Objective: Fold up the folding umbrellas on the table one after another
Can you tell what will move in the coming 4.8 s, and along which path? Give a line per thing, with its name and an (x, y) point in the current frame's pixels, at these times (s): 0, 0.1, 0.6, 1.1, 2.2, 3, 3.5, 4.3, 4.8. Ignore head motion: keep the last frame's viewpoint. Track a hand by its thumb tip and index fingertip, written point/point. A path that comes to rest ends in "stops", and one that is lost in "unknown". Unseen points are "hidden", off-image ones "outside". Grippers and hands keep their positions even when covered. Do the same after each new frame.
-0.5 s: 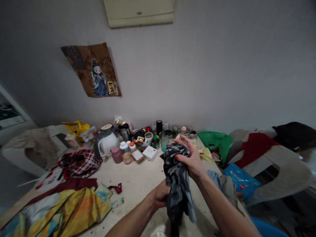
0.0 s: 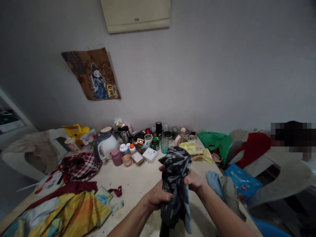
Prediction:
gray camouflage folding umbrella: (176, 186) (178, 185) (179, 181) (176, 186) (173, 191) (178, 184) (178, 183) (178, 175) (180, 174)
left hand: (177, 200)/(182, 187) (181, 197)/(181, 186) (176, 195)/(174, 184) (172, 198)/(170, 187) (165, 201)/(173, 195) (184, 198)/(183, 192) (183, 202)/(182, 191) (176, 199)/(173, 188) (171, 201)/(173, 190)
right hand: (186, 184)/(168, 170) (185, 178)/(171, 164) (180, 160)/(190, 150) (192, 153)/(192, 154) (190, 183)/(177, 172) (177, 164)/(181, 160) (174, 168)/(178, 162) (176, 161)/(181, 159) (178, 164)/(181, 162)

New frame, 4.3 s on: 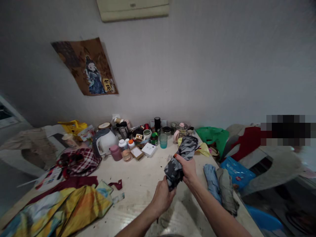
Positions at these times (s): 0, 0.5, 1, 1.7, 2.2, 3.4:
gray camouflage folding umbrella: (177, 167) (179, 166) (181, 167) (181, 174) (174, 175) (172, 175)
left hand: (175, 190)/(172, 180) (170, 191)/(172, 182) (177, 190)/(175, 189) (171, 179)/(173, 194) (181, 186)/(177, 179) (179, 191)/(176, 184)
right hand: (175, 154)/(180, 152) (177, 157)/(180, 155) (180, 157)/(181, 152) (184, 161)/(181, 159) (172, 164)/(172, 161) (169, 163)/(173, 160)

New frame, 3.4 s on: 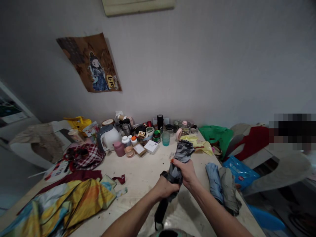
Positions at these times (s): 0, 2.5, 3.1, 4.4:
gray camouflage folding umbrella: (175, 172) (178, 175) (171, 172) (169, 168)
left hand: (181, 188)/(179, 182) (180, 197)/(178, 189) (176, 190)/(175, 180) (174, 180)/(169, 174)

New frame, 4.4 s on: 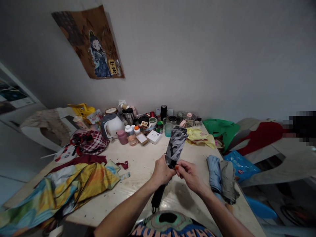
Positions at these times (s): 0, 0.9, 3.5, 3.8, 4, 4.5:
gray camouflage folding umbrella: (172, 158) (172, 158) (200, 177) stops
yellow and blue floral folding umbrella: (75, 186) (75, 186) (31, 201) outside hidden outside
left hand: (177, 170)/(171, 163) (177, 166)/(172, 161) (47, 220)/(51, 220) (41, 217)/(43, 224) (9, 221)/(17, 219) (72, 167)/(75, 163)
right hand: (176, 165)/(179, 174) (174, 165)/(173, 165) (180, 188)/(180, 185) (171, 189)/(172, 186) (162, 188)/(163, 183) (138, 187)/(141, 172)

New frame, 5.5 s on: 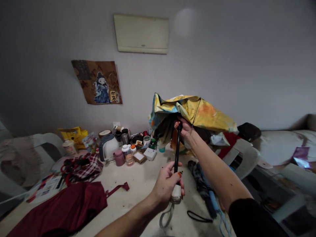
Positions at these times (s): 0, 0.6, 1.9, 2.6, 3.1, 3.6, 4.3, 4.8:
yellow and blue floral folding umbrella: (188, 118) (180, 75) (178, 131) (175, 129) (181, 134) (173, 136) (174, 138) (175, 140)
left hand: (183, 174)/(180, 165) (176, 158)/(176, 153) (173, 143)/(173, 146) (182, 157)/(182, 152) (151, 155)/(156, 162) (154, 154)/(155, 157) (162, 149)/(163, 151) (168, 158)/(169, 157)
right hand: (177, 115)/(180, 118) (178, 96)/(173, 97) (167, 137)/(165, 145) (179, 148)/(180, 146) (180, 147)/(184, 147) (174, 148)/(176, 153) unknown

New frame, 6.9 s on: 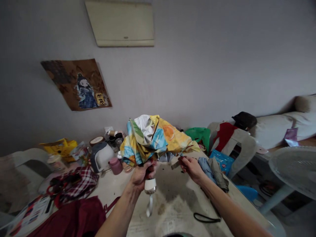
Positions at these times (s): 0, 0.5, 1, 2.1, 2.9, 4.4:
yellow and blue floral folding umbrella: (153, 142) (153, 147) (140, 147) (164, 159) (146, 153) (146, 154)
left hand: (155, 162)/(153, 161) (160, 162)/(157, 163) (151, 162)/(148, 166) (154, 169)/(152, 175) (142, 161)/(141, 167) (144, 162)/(142, 167)
right hand: (180, 157)/(181, 161) (163, 162)/(165, 165) (162, 183)/(157, 175) (184, 125)/(184, 129) (171, 163)/(168, 163) (171, 162)/(170, 156)

